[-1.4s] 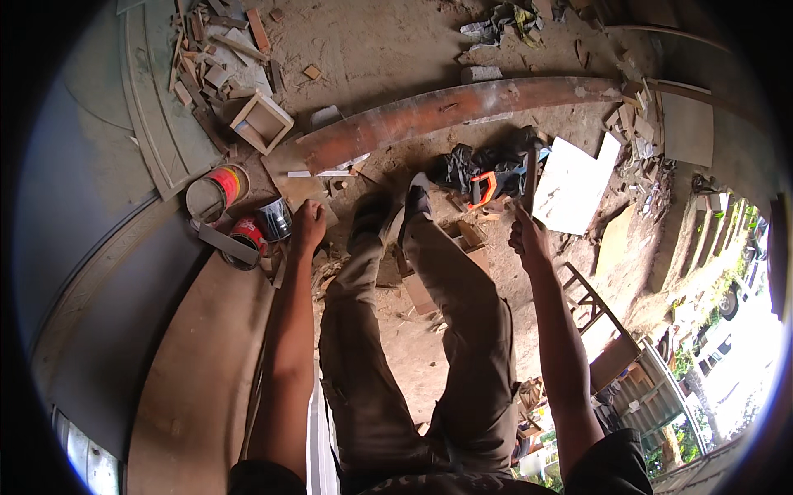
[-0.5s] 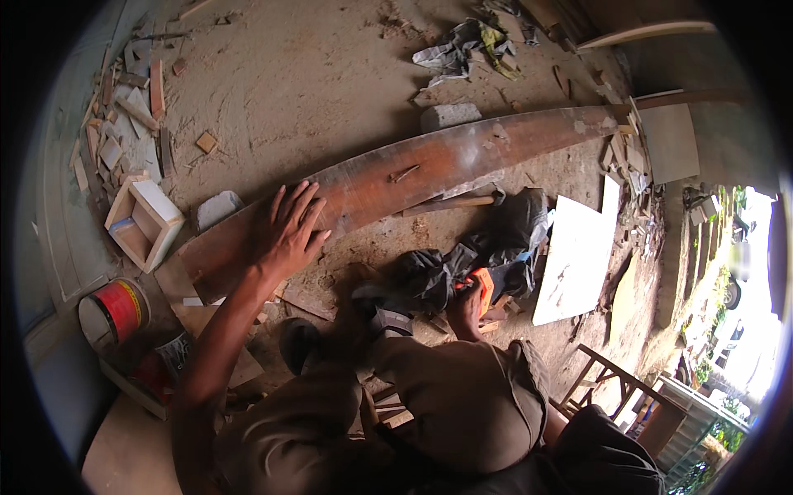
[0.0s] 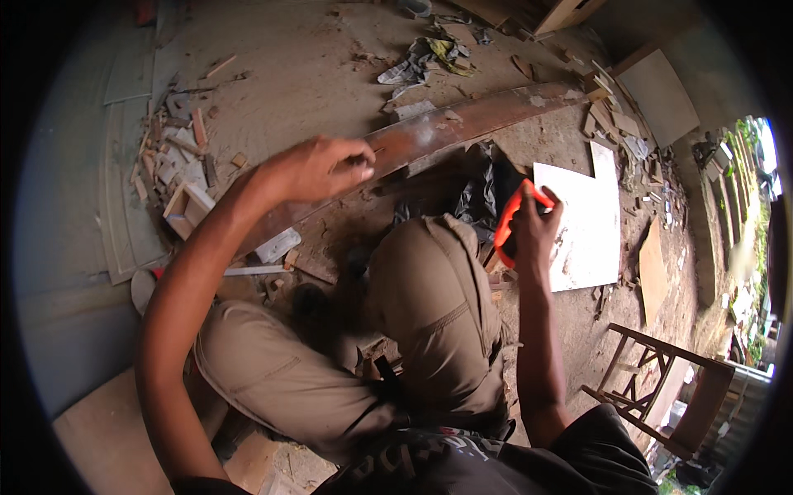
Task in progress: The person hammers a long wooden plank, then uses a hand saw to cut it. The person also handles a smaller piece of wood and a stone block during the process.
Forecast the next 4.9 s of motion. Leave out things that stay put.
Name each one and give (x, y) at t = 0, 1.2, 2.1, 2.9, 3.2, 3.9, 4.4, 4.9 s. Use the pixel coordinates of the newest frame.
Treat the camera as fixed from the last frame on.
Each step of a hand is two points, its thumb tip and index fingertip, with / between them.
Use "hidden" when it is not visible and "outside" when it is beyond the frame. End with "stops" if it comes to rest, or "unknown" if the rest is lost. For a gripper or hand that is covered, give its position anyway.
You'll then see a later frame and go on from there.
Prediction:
hand saw with orange handle: (511, 196) (425, 246) (398, 214) (388, 196) (389, 198) (386, 198) (389, 203) (383, 189)
left hand: (366, 174)/(368, 160) (288, 159)/(274, 154) (328, 171)/(314, 161) (346, 156)/(326, 161) (350, 156)/(327, 160) (348, 156)/(328, 160) (348, 154)/(327, 159) (338, 156)/(328, 160)
right hand: (525, 190)/(541, 189) (450, 281)/(445, 254) (426, 255)/(434, 233) (407, 223)/(411, 208) (408, 229)/(412, 210) (404, 228)/(408, 211) (406, 231)/(413, 211) (403, 217)/(407, 203)

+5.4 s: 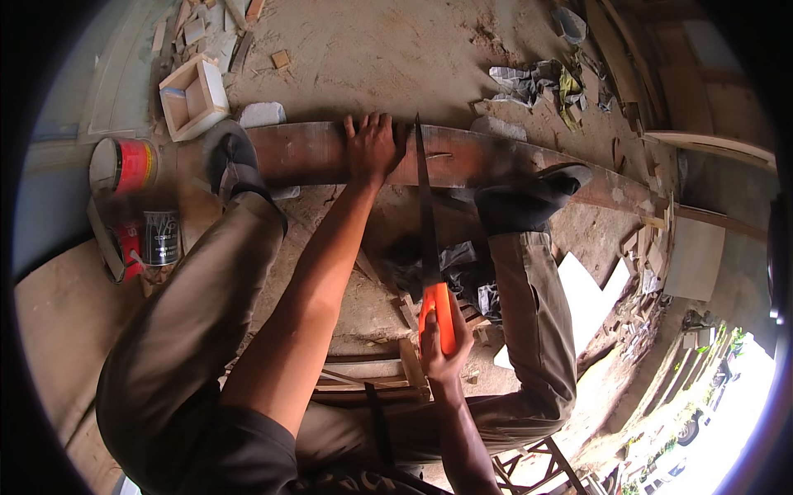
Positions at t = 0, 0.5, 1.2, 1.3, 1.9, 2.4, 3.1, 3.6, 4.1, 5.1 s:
hand saw with orange handle: (431, 260) (426, 222) (423, 267) (420, 246) (431, 142) (434, 152) (424, 216) (427, 171) (435, 135) (425, 179)
left hand: (401, 126)/(385, 120) (399, 128)/(384, 125) (389, 128)/(375, 122) (389, 129)/(377, 116) (378, 181)/(388, 123) (371, 177)/(391, 125) (363, 178)/(387, 128) (360, 181)/(384, 129) (369, 181)/(394, 130) (360, 181)/(388, 125)
right hand: (434, 309)/(447, 283) (425, 267)/(442, 246) (411, 311)/(434, 280) (411, 293)/(434, 261) (413, 183)/(437, 164) (421, 200)/(426, 210) (414, 267)/(416, 271) (411, 228)/(414, 229) (426, 180)/(427, 187) (415, 229)/(417, 231)

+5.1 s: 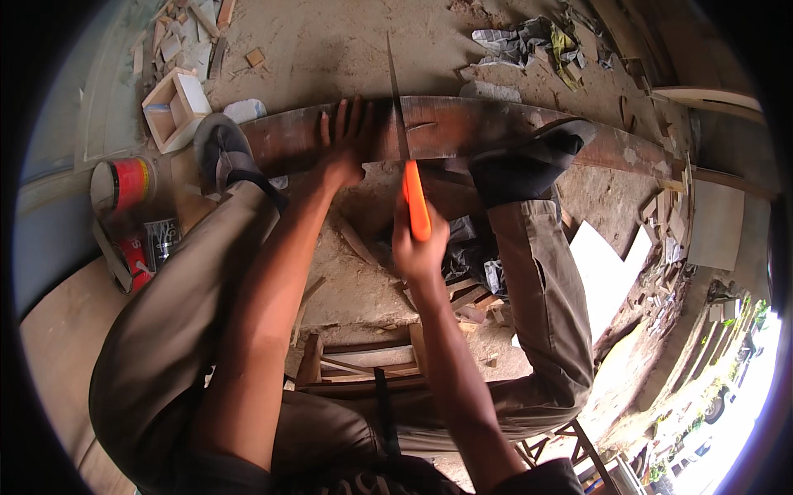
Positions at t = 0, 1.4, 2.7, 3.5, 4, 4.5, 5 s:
hand saw with orange handle: (405, 151) (401, 143) (411, 228) (411, 221) (402, 217) (402, 210) (429, 216)
left hand: (348, 163)/(368, 103) (347, 159)/(367, 104) (366, 144)/(368, 101) (363, 95)/(355, 78) (393, 68)/(390, 46) (329, 170)/(333, 141) (329, 156)/(331, 138)
right hand: (401, 206)/(404, 208) (390, 208)/(396, 220) (398, 306)/(408, 312) (399, 289)/(403, 285) (396, 267)/(400, 270) (411, 265)/(414, 271) (431, 266)/(429, 262)

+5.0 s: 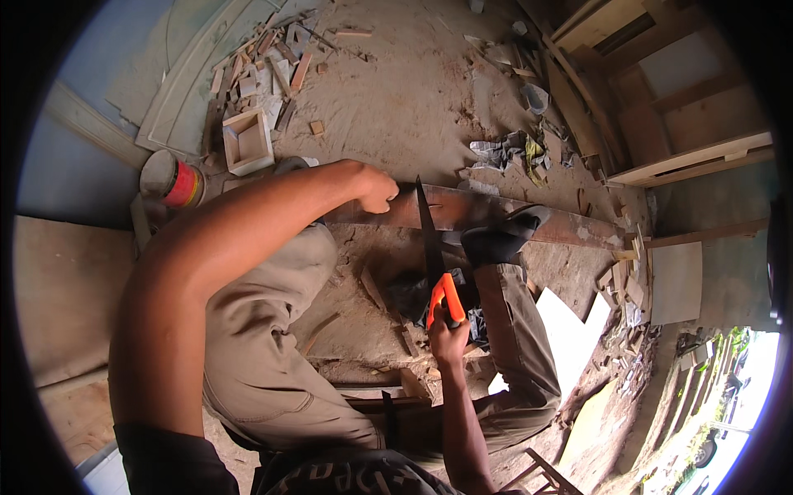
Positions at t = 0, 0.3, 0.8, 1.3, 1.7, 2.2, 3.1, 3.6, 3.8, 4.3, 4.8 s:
hand saw with orange handle: (435, 262) (433, 225) (425, 202) (429, 203) (430, 253) (428, 251) (431, 210) (430, 220) (422, 284) (423, 281) (423, 273)
left hand: (379, 210)/(378, 201) (377, 214)/(379, 203) (369, 224)/(372, 216) (395, 177)/(389, 174) (399, 182)/(392, 184) stops
right hand: (434, 297)/(431, 297) (432, 268)/(430, 277) (424, 235)/(425, 246) (423, 223)/(422, 240) (436, 299)/(430, 301) (429, 296)/(427, 298) (424, 250)/(426, 265) (424, 261)/(426, 274) (414, 328)/(415, 335) (420, 327)/(418, 334) (417, 311)/(418, 321)

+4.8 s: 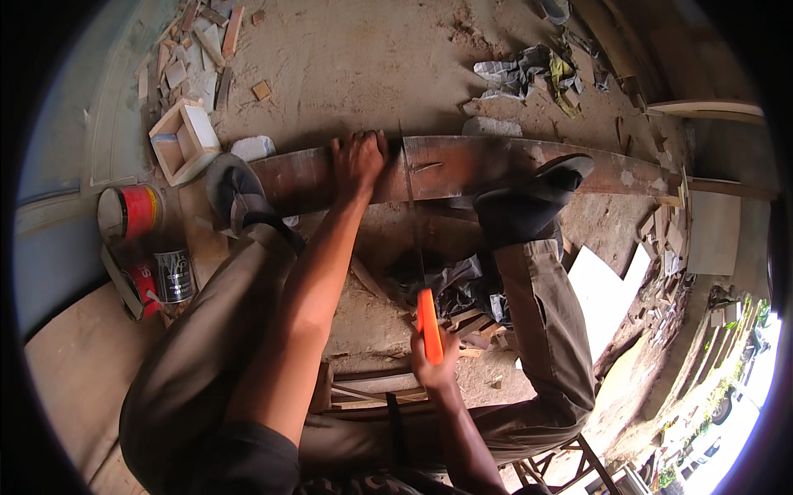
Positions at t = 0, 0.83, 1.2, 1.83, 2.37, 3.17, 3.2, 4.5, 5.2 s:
hand saw with orange handle: (421, 267) (410, 162) (427, 263) (407, 179) (405, 182) (515, 263) (515, 262) (480, 273) (420, 250)
left hand: (377, 132)/(370, 136) (379, 134)/(375, 141) (374, 134)/(368, 141) (373, 132)/(366, 139) (372, 135)/(363, 140) (371, 176)/(370, 149) (361, 169)/(356, 142) (368, 133)/(360, 120) (370, 125)/(365, 136)
right hand: (416, 324)/(420, 333) (410, 215)/(415, 231) (429, 320)/(426, 319) (409, 235)/(411, 247) (401, 247)/(407, 259) (487, 331)/(485, 342) (485, 329)/(483, 341) (451, 339)/(455, 350) (420, 318)/(419, 329)

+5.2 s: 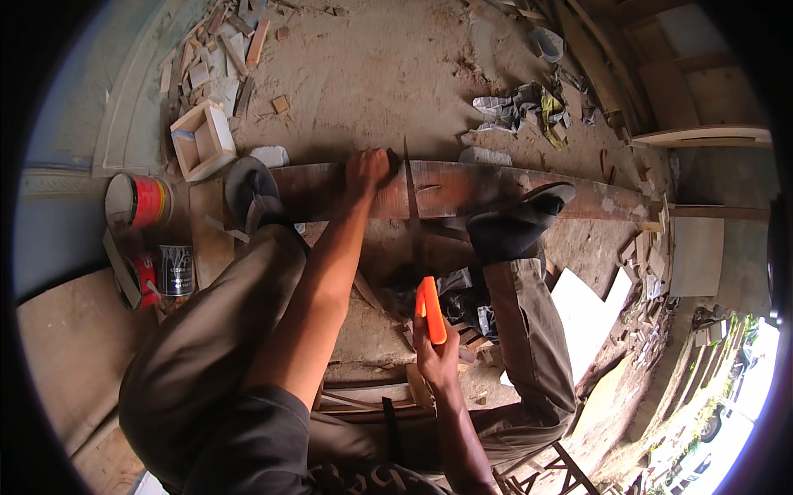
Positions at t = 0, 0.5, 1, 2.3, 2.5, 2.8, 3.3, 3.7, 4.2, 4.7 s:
hand saw with orange handle: (421, 260) (417, 209) (422, 241) (418, 250) (421, 272) (416, 244) (410, 176) (415, 222) (470, 244) (465, 248)
left hand: (380, 149)/(375, 158) (392, 156)/(384, 167) (390, 157)/(383, 165) (388, 152)/(382, 163) (385, 154)/(380, 164) (382, 155)/(374, 165) (393, 156)/(383, 171) (400, 152)/(383, 166) (390, 147)/(374, 163) (405, 169)/(382, 158)
right hand: (419, 320)/(417, 331) (427, 250)/(425, 264) (425, 279)/(421, 288) (419, 297)/(419, 296) (425, 314)/(423, 307) (418, 302)/(417, 302) (405, 219)/(408, 229) (407, 272)/(410, 287) (446, 301)/(449, 315) (447, 291)/(445, 311)

